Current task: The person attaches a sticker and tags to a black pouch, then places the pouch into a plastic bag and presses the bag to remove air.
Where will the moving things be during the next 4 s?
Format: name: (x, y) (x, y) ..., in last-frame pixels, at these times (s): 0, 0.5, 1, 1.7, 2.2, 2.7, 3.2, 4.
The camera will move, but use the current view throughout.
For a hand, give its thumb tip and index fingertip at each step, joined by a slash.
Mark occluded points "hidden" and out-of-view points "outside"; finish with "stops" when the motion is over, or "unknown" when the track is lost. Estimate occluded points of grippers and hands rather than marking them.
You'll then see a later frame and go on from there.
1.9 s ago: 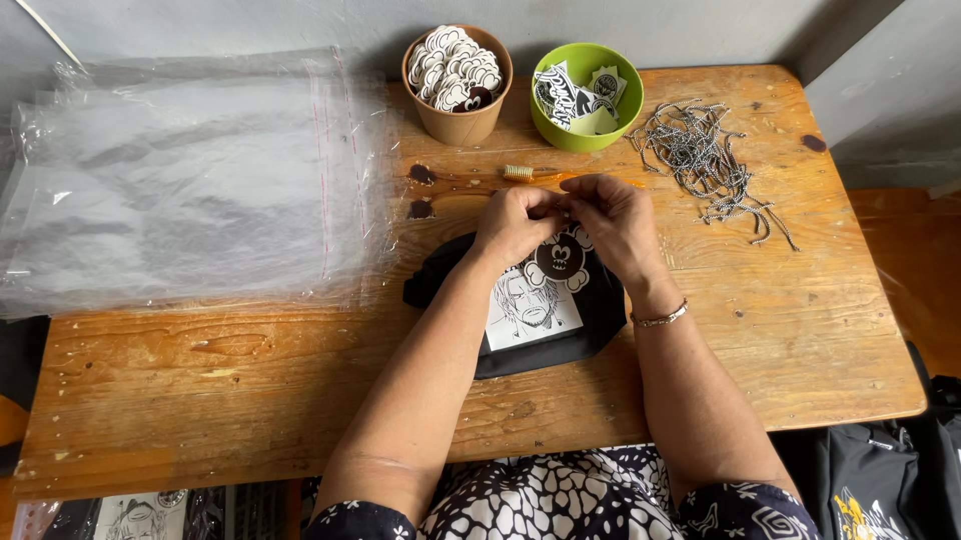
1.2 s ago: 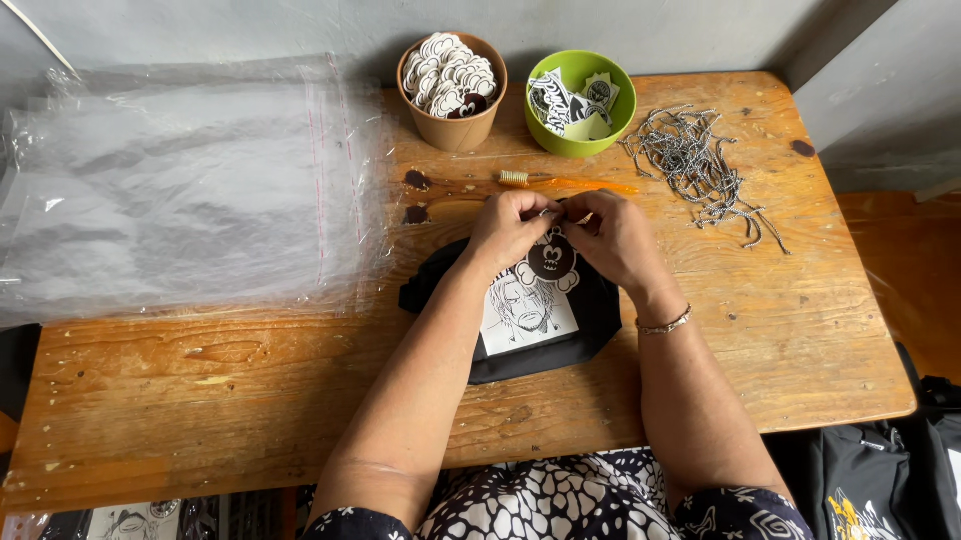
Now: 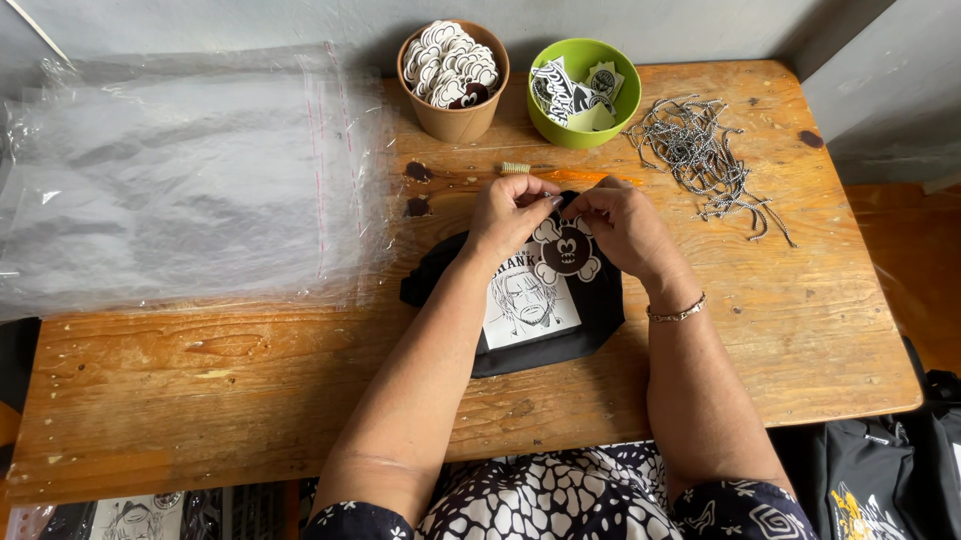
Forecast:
left hand: (558, 203)/(561, 190) (557, 200)/(558, 190) (556, 195)/(560, 187) (552, 190)/(550, 179) (556, 193)/(553, 170) (555, 191)/(557, 197) (558, 193)/(559, 184) (550, 199)/(566, 199)
right hand: (584, 217)/(570, 214) (590, 204)/(575, 206) (559, 205)/(552, 194) (562, 200)/(558, 200) (547, 210)/(544, 214) (564, 197)/(562, 201) (558, 204)/(562, 206) (566, 206)/(562, 200)

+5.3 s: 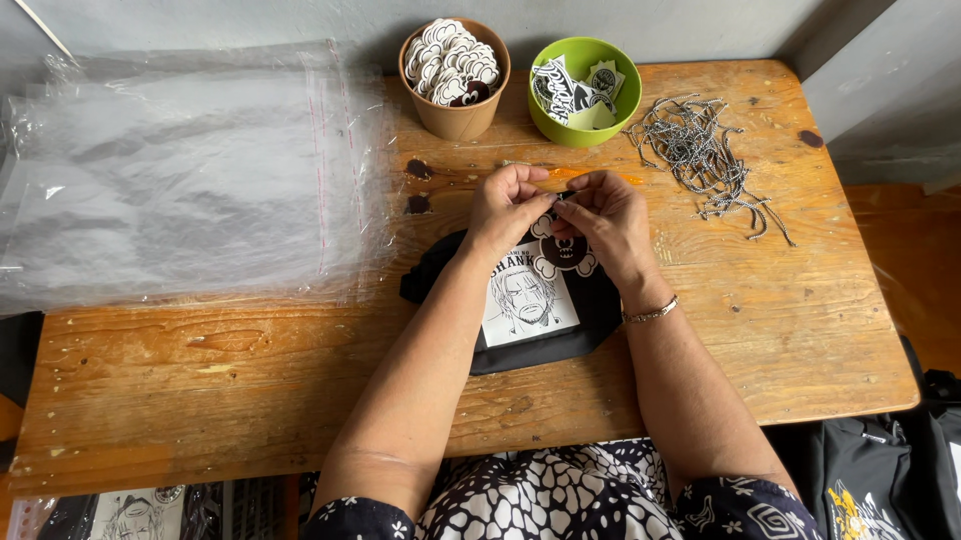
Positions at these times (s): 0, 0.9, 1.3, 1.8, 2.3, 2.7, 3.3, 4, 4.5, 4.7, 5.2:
left hand: (549, 200)/(551, 175) (561, 201)/(562, 178) (554, 201)/(558, 201) (565, 207)/(561, 211) (559, 219)/(565, 202) (559, 207)/(562, 201) (564, 222)/(564, 214) (566, 227)/(568, 204) (568, 226)/(575, 206) (566, 216)/(574, 203) (565, 216)/(571, 216)

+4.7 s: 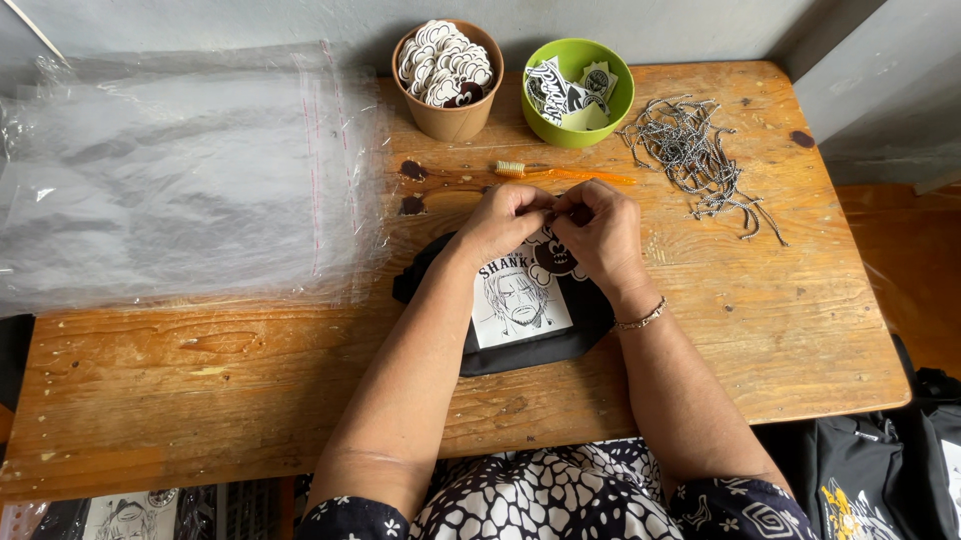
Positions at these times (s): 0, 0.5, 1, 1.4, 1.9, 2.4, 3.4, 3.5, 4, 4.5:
left hand: (560, 216)/(568, 204) (559, 216)/(565, 216) (556, 209)/(558, 210) (556, 209)/(561, 212) (551, 208)/(555, 207) (547, 201)/(551, 202) (543, 197)/(547, 198) (542, 196)/(548, 195) (562, 224)/(563, 212) (553, 219)/(558, 206)
right hand: (562, 215)/(561, 210) (560, 217)/(557, 212) (561, 216)/(558, 214) (558, 219)/(555, 220) (556, 213)/(557, 209) (551, 225)/(556, 219) (563, 220)/(561, 213) (562, 219)/(562, 213) (578, 200)/(575, 191) (570, 225)/(562, 214)

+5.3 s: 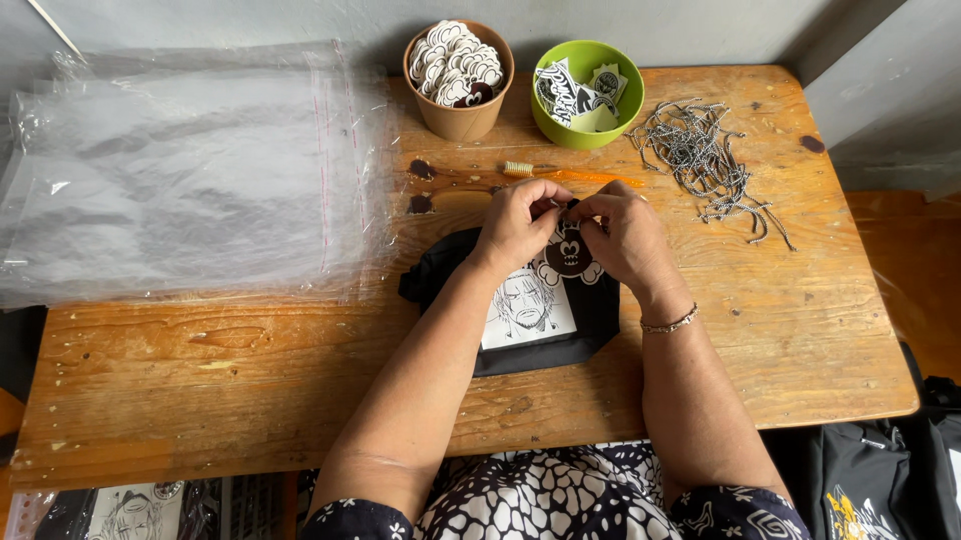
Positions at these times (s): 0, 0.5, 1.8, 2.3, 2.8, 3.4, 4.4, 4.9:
left hand: (558, 209)/(570, 196) (564, 207)/(570, 191) (576, 222)/(570, 215) (567, 206)/(564, 204) (577, 215)/(570, 215) (573, 225)/(564, 225) (555, 203)/(557, 201) (557, 204)/(557, 202)
right hand: (582, 222)/(574, 217) (572, 219)/(574, 213) (582, 192)/(580, 207) (577, 212)/(575, 203) (578, 205)/(575, 202) (578, 209)/(571, 213) (573, 206)/(573, 209) (560, 210)/(563, 207)

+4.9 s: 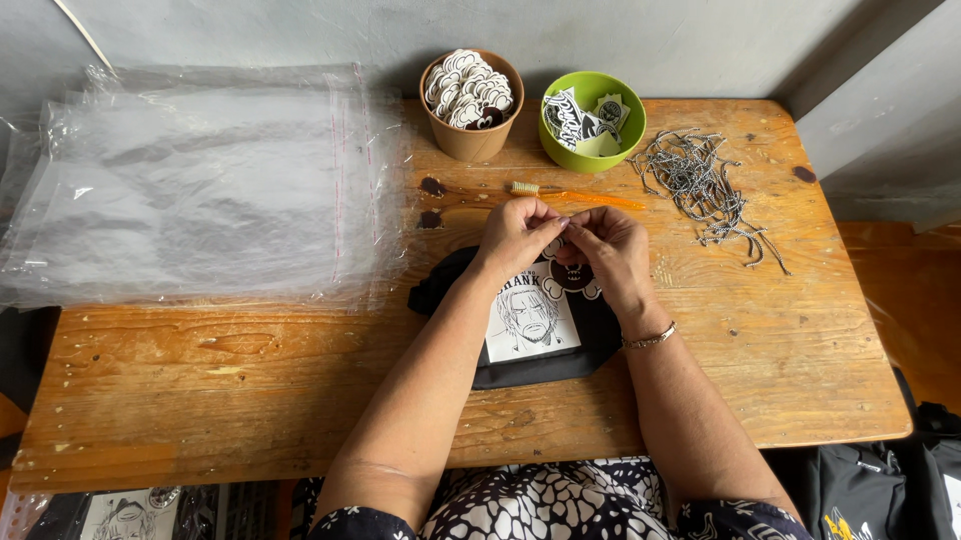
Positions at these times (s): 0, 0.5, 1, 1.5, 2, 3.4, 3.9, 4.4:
left hand: (562, 223)/(562, 221) (572, 227)/(566, 222) (563, 231)/(570, 227) (565, 227)/(566, 230) (571, 246)/(572, 228) (566, 227)/(572, 229) (560, 226)/(562, 227) (557, 241)/(566, 231)
right hand: (565, 228)/(568, 226) (562, 231)/(563, 233) (571, 230)/(571, 227) (573, 225)/(574, 226) (574, 236)/(577, 231) (574, 230)/(575, 230) (579, 262)/(578, 256) (575, 254)/(574, 223)

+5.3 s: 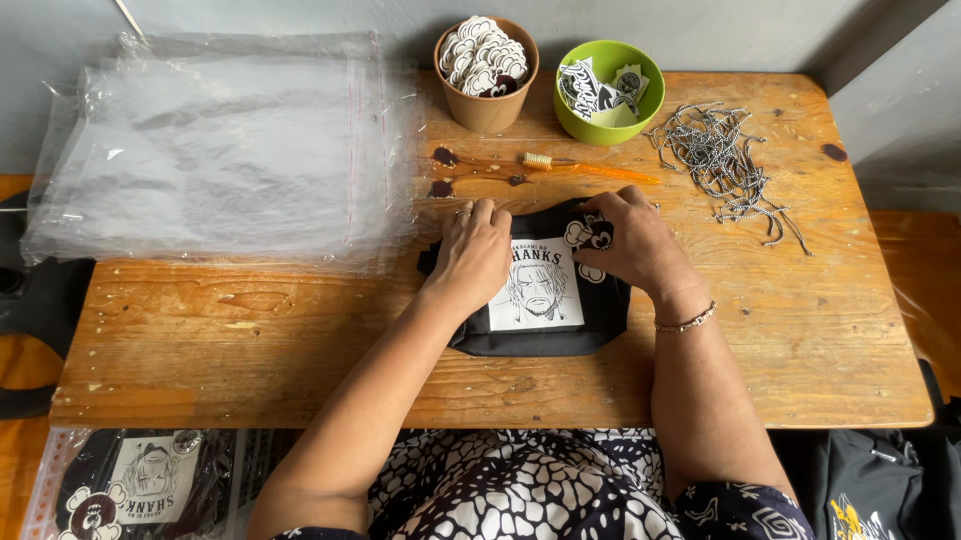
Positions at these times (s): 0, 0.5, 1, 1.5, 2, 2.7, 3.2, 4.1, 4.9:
black and white lettering sticker: (580, 89) (580, 89) (580, 89) (580, 89) (580, 89) (580, 89) (594, 79) (552, 187) (586, 211)
left hand: (502, 245)/(501, 229) (548, 255)/(529, 217) (563, 245)/(540, 201) (554, 190)/(545, 179) (559, 235)/(556, 208) (568, 87)/(569, 81) (584, 87)/(578, 83) (519, 193)/(518, 174) (574, 199)/(584, 178)
right hand: (580, 260)/(587, 208) (594, 224)/(597, 215) (587, 250)/(579, 212) (607, 200)/(611, 198) (606, 271)/(611, 232) (576, 92)/(594, 62) (585, 78)/(628, 76) (590, 146)/(594, 155) (611, 174)/(612, 172)

